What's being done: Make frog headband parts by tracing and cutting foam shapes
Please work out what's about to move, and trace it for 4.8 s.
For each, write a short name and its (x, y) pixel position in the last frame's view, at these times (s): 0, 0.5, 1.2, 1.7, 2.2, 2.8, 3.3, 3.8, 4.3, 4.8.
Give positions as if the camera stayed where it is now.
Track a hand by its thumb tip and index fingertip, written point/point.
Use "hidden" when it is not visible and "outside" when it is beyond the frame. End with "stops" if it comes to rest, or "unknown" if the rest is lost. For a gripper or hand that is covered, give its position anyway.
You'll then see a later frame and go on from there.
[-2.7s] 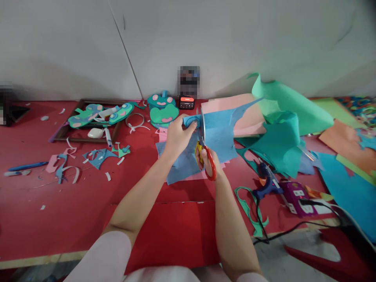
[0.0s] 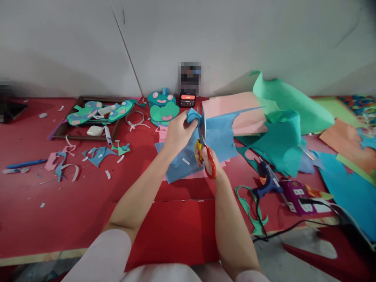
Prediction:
right hand: (203, 148)/(198, 154) (201, 147)/(197, 155) (198, 147)/(198, 155) (196, 147)/(198, 155) stops

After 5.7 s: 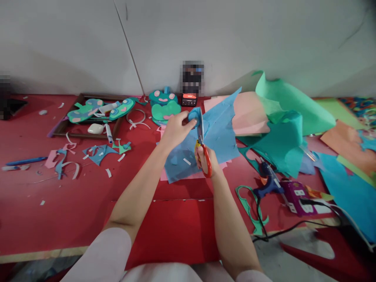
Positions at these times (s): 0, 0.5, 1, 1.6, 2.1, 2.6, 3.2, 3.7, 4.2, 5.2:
right hand: (198, 146)/(198, 156) (199, 147)/(195, 153) (202, 145)/(195, 151) (201, 145)/(197, 154) (200, 145)/(197, 154) (199, 145)/(198, 154) (198, 145)/(197, 154) (198, 145)/(197, 155) (204, 145)/(193, 150) (202, 145)/(196, 152)

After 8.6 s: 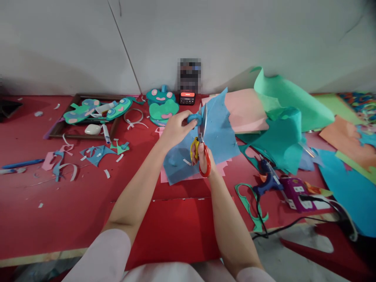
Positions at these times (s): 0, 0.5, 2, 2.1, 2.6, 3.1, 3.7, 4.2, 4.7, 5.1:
scissors with red and yellow handles: (202, 141) (201, 141) (200, 140) (200, 140) (216, 135) (223, 136) (222, 135) (222, 135) (217, 135) (228, 136)
small blue foam shape: (196, 118) (194, 117) (187, 116) (185, 114) (190, 120) (199, 133) (200, 136) (194, 123) (192, 119) (203, 133)
blue foam sheet with jagged edge: (217, 127) (216, 127) (209, 127) stops
left hand: (196, 121)/(193, 125) (195, 119)/(190, 124) (190, 117)/(186, 121) (189, 116)/(186, 119) (193, 121)/(186, 125) (199, 136)/(196, 138) (196, 138)/(196, 139) (194, 124)/(191, 126) (193, 119)/(188, 121) (205, 134)/(200, 134)
right hand: (200, 144)/(194, 152) (200, 144)/(193, 153) (196, 142)/(195, 153) (194, 142)/(195, 153) (198, 138)/(200, 142) (203, 138)/(208, 137) (202, 138)/(209, 139) (200, 138)/(208, 140) (205, 135)/(203, 142) (205, 137)/(212, 139)

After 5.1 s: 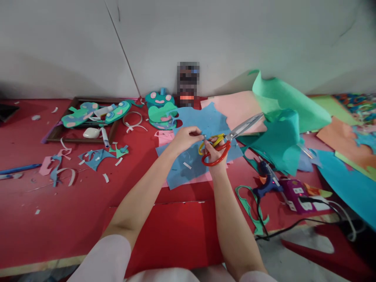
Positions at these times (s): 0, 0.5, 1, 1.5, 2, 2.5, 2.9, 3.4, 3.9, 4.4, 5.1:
scissors with red and yellow handles: (228, 139) (229, 136) (202, 142) (200, 143) (203, 143) (204, 143) (204, 142) stops
small blue foam shape: (203, 136) (202, 130) (189, 110) (192, 113) (197, 114) stops
left hand: (205, 136)/(200, 137) (201, 133)/(197, 135) (189, 115)/(185, 119) (192, 118)/(188, 120) (196, 118)/(191, 122) (196, 118)/(192, 123) (197, 119)/(194, 123) (197, 119)/(194, 123) (197, 120)/(194, 124) (196, 119)/(192, 123) (196, 119)/(191, 122)
right hand: (205, 140)/(212, 141) (210, 138)/(211, 141) (195, 146)/(193, 151) (195, 148)/(192, 152) (199, 146)/(194, 151) (198, 145)/(194, 151) (199, 145)/(194, 151) (199, 144)/(194, 151) (200, 144)/(196, 152) (198, 144)/(196, 153) (197, 145)/(191, 150)

